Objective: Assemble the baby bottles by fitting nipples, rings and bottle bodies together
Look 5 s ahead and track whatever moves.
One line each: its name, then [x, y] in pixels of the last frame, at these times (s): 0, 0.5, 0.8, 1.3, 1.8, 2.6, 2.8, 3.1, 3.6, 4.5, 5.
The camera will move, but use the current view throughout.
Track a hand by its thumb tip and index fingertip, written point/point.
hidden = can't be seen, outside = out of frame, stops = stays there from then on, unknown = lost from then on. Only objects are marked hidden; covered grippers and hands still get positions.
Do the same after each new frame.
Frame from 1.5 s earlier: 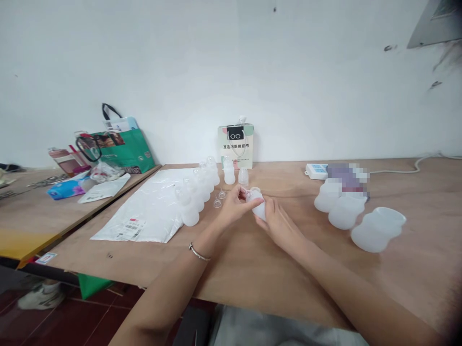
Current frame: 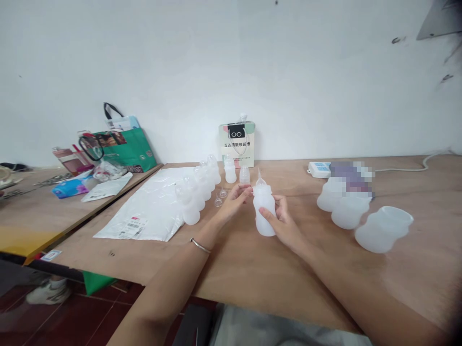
frosted baby bottle body: [265, 213] [263, 218] [264, 225] [262, 213] [263, 212] [262, 211] [262, 213] [263, 213] [279, 183] [261, 174] [261, 174]
screw ring with clear nipple: [261, 186] [257, 194] [258, 195] [264, 196] [263, 196] [263, 191] [262, 195] [263, 196] [281, 168] [262, 161] [262, 161]
clear dome cap: [245, 174] [245, 174] [245, 174] [245, 174] [250, 178] [261, 188] [261, 190] [263, 191] [282, 164] [262, 157] [262, 157]
translucent screw ring: hidden hidden hidden [256, 191] [256, 191] [256, 191] [256, 191] [256, 191] [256, 191] [255, 191] [264, 211]
left hand: [249, 188]/[253, 188] [259, 196]/[264, 196] [258, 199]/[269, 201] [249, 183]/[251, 177] [249, 171]/[246, 164] [266, 198]/[267, 184] [265, 201]/[265, 185] [265, 201]/[263, 185] [251, 195]/[248, 178] [238, 189]/[242, 184] [248, 194]/[253, 192]
right hand: [260, 208]/[267, 201] [254, 214]/[261, 207] [256, 219]/[255, 222] [252, 215]/[259, 197] [251, 217]/[258, 199] [252, 216]/[257, 200] [252, 217]/[257, 198] [252, 218]/[258, 199] [273, 187]/[281, 182] [252, 194]/[255, 187] [263, 211]/[268, 211]

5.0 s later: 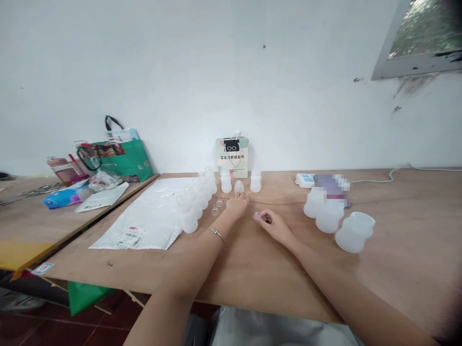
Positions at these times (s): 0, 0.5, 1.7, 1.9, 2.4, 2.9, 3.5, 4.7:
frosted baby bottle body: [314, 203] [314, 203] [314, 203] [314, 203] [314, 203] [314, 203] [314, 203] [257, 218]
translucent screw ring: [258, 217] [260, 214] [257, 213] [257, 214] [255, 220] [255, 219] [251, 220] [247, 202]
clear silicone nipple: hidden hidden [255, 212] [257, 214] [256, 220] [256, 218] [254, 217] [247, 198]
left hand: [243, 203]/[248, 201] [246, 202]/[250, 202] [261, 221]/[261, 214] [263, 224]/[260, 213] [263, 227]/[260, 217] [262, 224]/[259, 213] [257, 228]/[259, 216] [251, 205]/[247, 192]
right hand: [258, 218]/[261, 218] [263, 211]/[259, 211] [261, 215]/[258, 210] [259, 218]/[258, 212] [258, 225]/[259, 220] [258, 223]/[259, 220] [261, 211]/[260, 211] [255, 217]/[257, 203]

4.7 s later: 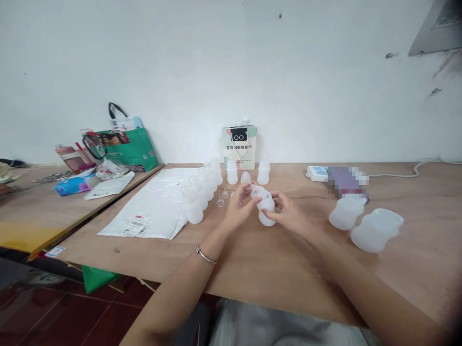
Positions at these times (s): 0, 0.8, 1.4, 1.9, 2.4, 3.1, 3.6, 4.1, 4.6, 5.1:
frosted baby bottle body: [266, 211] [269, 218] [271, 217] [272, 217] [270, 220] [274, 225] [268, 212] [269, 207] [270, 206] [265, 209]
translucent screw ring: [258, 194] [266, 198] [269, 195] [270, 196] [266, 199] [266, 202] [268, 196] [270, 193] [271, 192] [267, 194]
clear silicone nipple: [256, 190] [262, 192] [266, 189] [268, 189] [264, 193] [262, 194] [267, 189] [269, 187] [269, 188] hidden
clear dome cap: [246, 178] [246, 178] [246, 178] [246, 178] [246, 178] [246, 178] [246, 178] [246, 178] [249, 177] [258, 186]
left hand: [261, 198]/[256, 184] [262, 201]/[263, 186] [256, 194]/[254, 182] [256, 194]/[254, 182] [268, 202]/[267, 198] [267, 201]/[271, 210] [234, 183]/[240, 183] [236, 193]/[234, 183] [250, 176]/[249, 170] [264, 189]/[265, 179]
right hand: [264, 210]/[266, 196] [259, 217]/[259, 207] [260, 216]/[261, 207] [261, 215]/[261, 207] [259, 219]/[260, 212] [263, 224]/[262, 224] [260, 213]/[264, 202] [261, 211]/[267, 199] [262, 211]/[267, 200] [257, 215]/[262, 199]

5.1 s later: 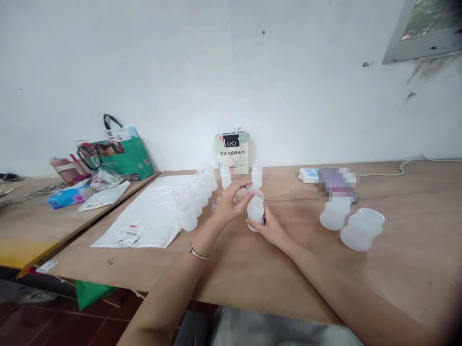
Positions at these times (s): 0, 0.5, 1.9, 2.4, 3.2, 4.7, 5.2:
frosted baby bottle body: [256, 213] [256, 215] [272, 179] stops
translucent screw ring: [256, 199] [256, 202] [272, 168] stops
clear dome cap: [245, 191] [254, 197] [273, 164] stops
translucent screw ring: [230, 210] [230, 210] [230, 210] [230, 210] [232, 207] [253, 209] [255, 210]
left hand: [252, 194]/[253, 185] [257, 201]/[258, 191] [235, 192]/[231, 181] [221, 201]/[224, 198] [227, 202]/[224, 199] [258, 217]/[252, 208] [258, 215]/[250, 210]
right hand: [248, 220]/[253, 203] [248, 219]/[253, 208] [271, 183]/[283, 181] [269, 224]/[267, 222] [233, 209]/[235, 210] [255, 213]/[256, 209] [253, 218]/[250, 210]

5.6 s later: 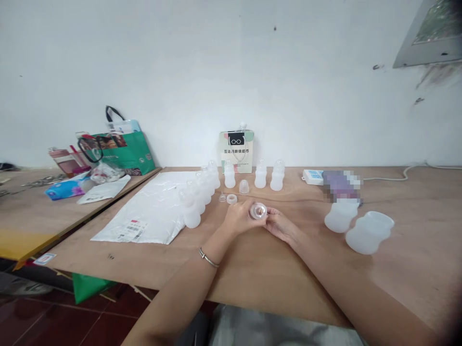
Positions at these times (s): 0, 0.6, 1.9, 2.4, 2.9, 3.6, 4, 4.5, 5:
frosted baby bottle body: [370, 233] [370, 233] [370, 233] [370, 233] [322, 224] [276, 216] [279, 213] [276, 219] [277, 225]
translucent screw ring: [258, 211] [255, 210] [259, 207] [262, 206] [258, 199] [262, 203] stops
clear silicone nipple: [258, 210] [255, 208] [259, 205] [260, 203] [255, 196] [258, 199] [261, 193] stops
left hand: [263, 216]/[255, 211] [261, 217]/[257, 214] [264, 213]/[265, 202] [265, 210]/[263, 200] [260, 200]/[260, 193] [265, 210]/[265, 195] [261, 207]/[257, 187] [259, 200]/[255, 191] [262, 199]/[272, 198]
right hand: [259, 217]/[255, 210] [258, 207]/[259, 200] [263, 203]/[267, 199] unknown

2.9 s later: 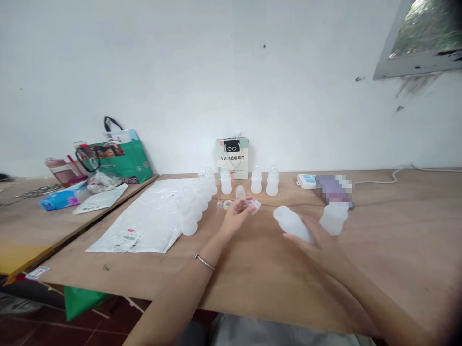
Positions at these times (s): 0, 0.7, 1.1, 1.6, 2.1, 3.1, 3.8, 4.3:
frosted baby bottle body: [319, 229] [272, 222] [274, 218] [272, 225] [272, 231] [267, 231] [267, 221] [267, 220]
translucent screw ring: [254, 206] [258, 209] [261, 205] [261, 207] [260, 208] [263, 207] stops
clear silicone nipple: [250, 203] [254, 206] [257, 199] [257, 200] [256, 200] [261, 199] [267, 198] [265, 200]
left hand: [255, 207]/[255, 200] [260, 216]/[261, 202] [256, 213]/[253, 194] [255, 206]/[251, 198] [257, 206]/[267, 204] [259, 206]/[269, 211] [244, 194]/[243, 183] [246, 184]/[244, 179]

